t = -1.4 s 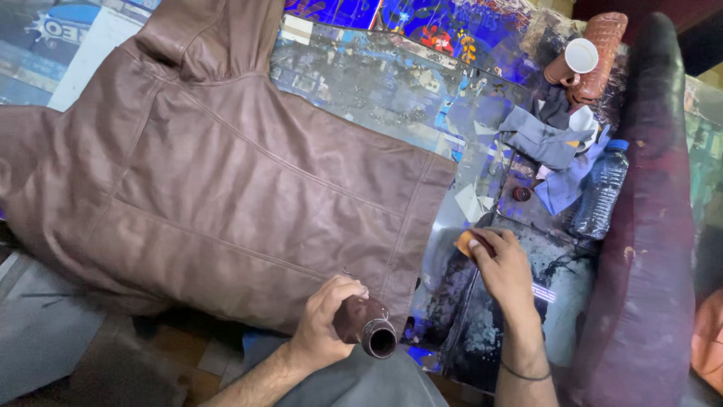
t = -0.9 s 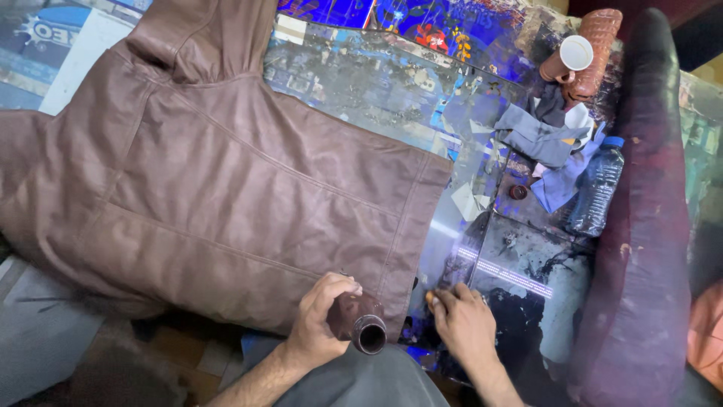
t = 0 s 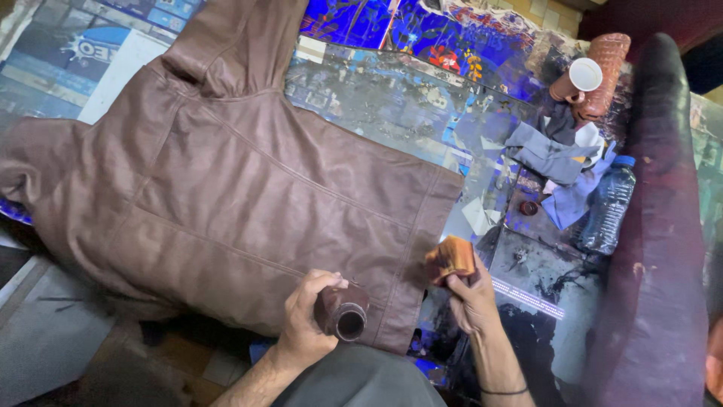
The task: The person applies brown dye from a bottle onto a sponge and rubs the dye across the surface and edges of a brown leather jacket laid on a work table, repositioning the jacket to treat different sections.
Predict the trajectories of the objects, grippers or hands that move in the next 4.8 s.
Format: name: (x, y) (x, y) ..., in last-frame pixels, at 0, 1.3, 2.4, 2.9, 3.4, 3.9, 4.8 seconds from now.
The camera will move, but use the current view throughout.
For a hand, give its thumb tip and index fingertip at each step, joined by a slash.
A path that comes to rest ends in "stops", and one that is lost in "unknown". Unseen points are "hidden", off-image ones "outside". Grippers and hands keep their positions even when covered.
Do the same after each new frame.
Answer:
brown dye bottle: (341, 312) (337, 285) (326, 245) (342, 250) (345, 259) (360, 253) (383, 253)
dye-stained orange sponge: (451, 259) (451, 220) (423, 200) (459, 224) (418, 267) (454, 287) (447, 293)
left hand: (350, 313)/(337, 279) (341, 287)/(330, 253) (335, 247)/(319, 218) (347, 251)/(335, 221) (355, 261)/(345, 229) (375, 257)/(361, 224) (395, 257)/(388, 224)
right hand: (449, 276)/(458, 243) (444, 224)/(452, 217) (424, 208)/(430, 203) (450, 230)/(461, 228) (439, 262)/(441, 249) (461, 294)/(458, 277) (458, 297)/(457, 284)

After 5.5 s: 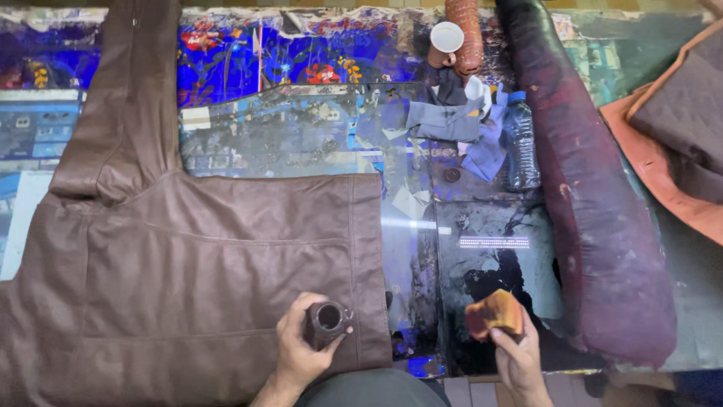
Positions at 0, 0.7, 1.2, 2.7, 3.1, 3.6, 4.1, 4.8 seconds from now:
brown dye bottle: (327, 323) (408, 257) (454, 217) (449, 206) (443, 216) (445, 212) (449, 205) (449, 200)
dye-stained orange sponge: (495, 315) (531, 304) (534, 290) (524, 275) (528, 273) (535, 267) (540, 263) (544, 262)
left hand: (347, 328)/(325, 300) (425, 263)/(417, 234) (460, 236)/(459, 203) (466, 211)/(476, 186) (464, 221)/(474, 198) (467, 219)/(467, 203) (470, 211)/(471, 193) (472, 208)/(472, 193)
right hand: (494, 329)/(499, 296) (546, 320)/(527, 292) (558, 298)/(532, 274) (511, 282)/(527, 266) (514, 280)/(530, 264) (522, 274)/(537, 259) (526, 271)/(540, 256) (529, 271)/(544, 254)

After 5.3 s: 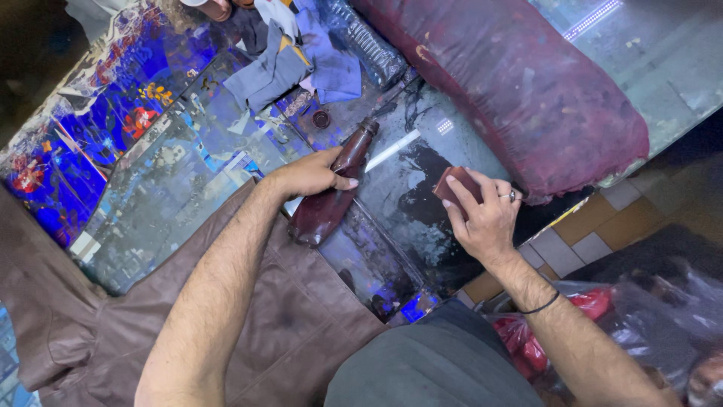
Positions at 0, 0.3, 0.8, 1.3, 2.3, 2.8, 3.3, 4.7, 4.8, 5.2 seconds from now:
brown dye bottle: (332, 190) (333, 190) (332, 189) (333, 187) (334, 188) (344, 179) (344, 176) (351, 180) stops
dye-stained orange sponge: (456, 188) (458, 188) (459, 186) (460, 184) (463, 187) (469, 177) (473, 172) (481, 177) (481, 177) (488, 177)
left hand: (355, 185)/(355, 162) (356, 185)/(354, 160) (357, 184)/(355, 160) (357, 183)/(356, 158) (359, 183)/(356, 160) (367, 175)/(363, 151) (367, 171)/(365, 149) (375, 176)/(373, 149) (375, 177)/(373, 149) (372, 182)/(374, 148)
right hand: (449, 205)/(451, 182) (450, 204)/(452, 181) (450, 203)/(452, 179) (450, 201)/(453, 178) (453, 203)/(458, 179) (461, 194)/(465, 172) (462, 191)/(467, 165) (470, 196)/(475, 170) (470, 196)/(474, 171) (479, 191)/(490, 163)

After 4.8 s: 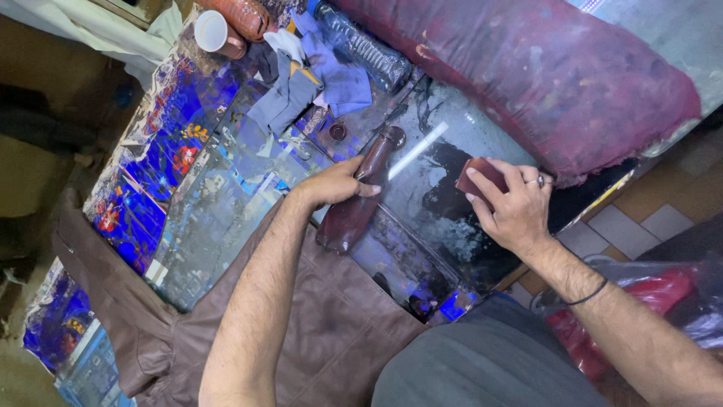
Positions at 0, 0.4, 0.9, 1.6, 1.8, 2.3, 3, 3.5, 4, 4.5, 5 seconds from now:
brown dye bottle: (358, 197) (358, 202) (358, 215) (321, 258) (313, 275) (308, 280) (333, 304) (347, 301) (361, 302) (350, 305) (355, 291)
dye-stained orange sponge: (480, 180) (482, 181) (424, 149) (437, 200) stops
red bottle cap: (338, 131) (338, 131) (338, 131) (338, 131) (338, 131) (339, 141) (383, 228) (381, 250) (432, 220) (382, 259) (362, 265)
left hand: (378, 192)/(377, 165) (375, 198)/(377, 164) (375, 221)/(389, 177) (343, 250)/(325, 224) (339, 266)/(318, 238) (341, 272)/(322, 244) (370, 306)/(350, 273) (381, 306)/(358, 274) (394, 310)/(375, 272) (379, 308)/(360, 275) (384, 298)/(366, 264)
right hand: (472, 199)/(472, 174) (476, 195)/(482, 167) (431, 130)/(416, 129) (409, 195)/(411, 162) (326, 151)/(305, 124) (313, 146)/(309, 135) (377, 253)/(345, 239) (378, 280)/(349, 252) (431, 251)/(429, 210) (398, 275)/(369, 240) (389, 266)/(363, 241)

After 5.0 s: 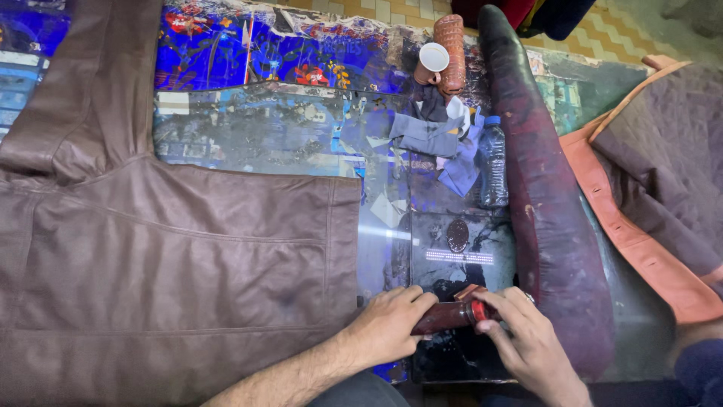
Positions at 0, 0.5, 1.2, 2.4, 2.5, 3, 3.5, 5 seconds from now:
brown dye bottle: (434, 318) (436, 305) (477, 142) (466, 162) (466, 162) (467, 156) (444, 159) (437, 165)
dye-stained orange sponge: (468, 293) (468, 293) (468, 293) (481, 305) (477, 305) (465, 335) (459, 327) (490, 281)
red bottle cap: (479, 310) (477, 294) (511, 86) (501, 108) (501, 108) (497, 109) (457, 102) (442, 106)
left hand: (421, 337)/(433, 305) (418, 321)/(430, 291) (493, 143)/(476, 127) (364, 241)/(359, 219) (390, 243)/(386, 222) (458, 196)/(439, 163) (440, 195)/(419, 169) (344, 331)/(341, 303)
right hand: (481, 324)/(480, 295) (472, 300)/(479, 290) (479, 330)/(514, 311) (470, 311)/(489, 291) (467, 312)/(489, 292) (454, 342)/(477, 323) (450, 335)/(472, 314) (493, 280)/(501, 265)

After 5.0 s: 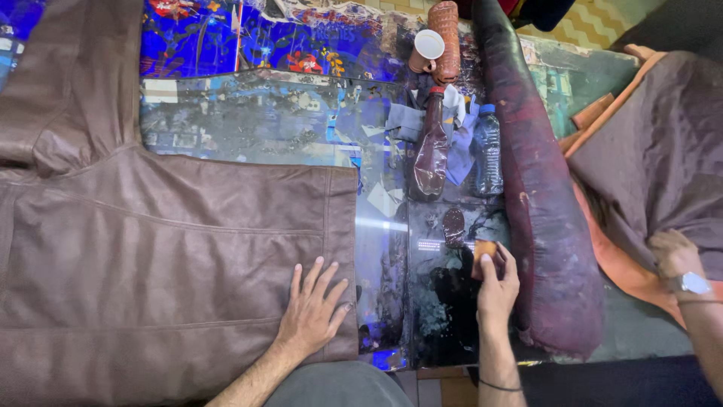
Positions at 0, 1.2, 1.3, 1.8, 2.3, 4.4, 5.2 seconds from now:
dye-stained orange sponge: (486, 258) (475, 266) (457, 267) (471, 278) (467, 293) (463, 283) (463, 283)
brown leather jacket: (130, 271) (130, 271) (130, 271) (130, 261) (124, 236) (108, 205) (141, 209)
left hand: (348, 308)/(344, 282) (342, 321)/(341, 297) (339, 322)/(338, 299) (105, 188)/(99, 172) (52, 148)/(81, 95) unknown
right hand: (488, 257)/(495, 243) (466, 283)/(474, 268) (463, 286)/(464, 273) (461, 295)/(470, 282) (445, 302)/(447, 291) (305, 298)/(319, 303) (436, 307)/(470, 296)

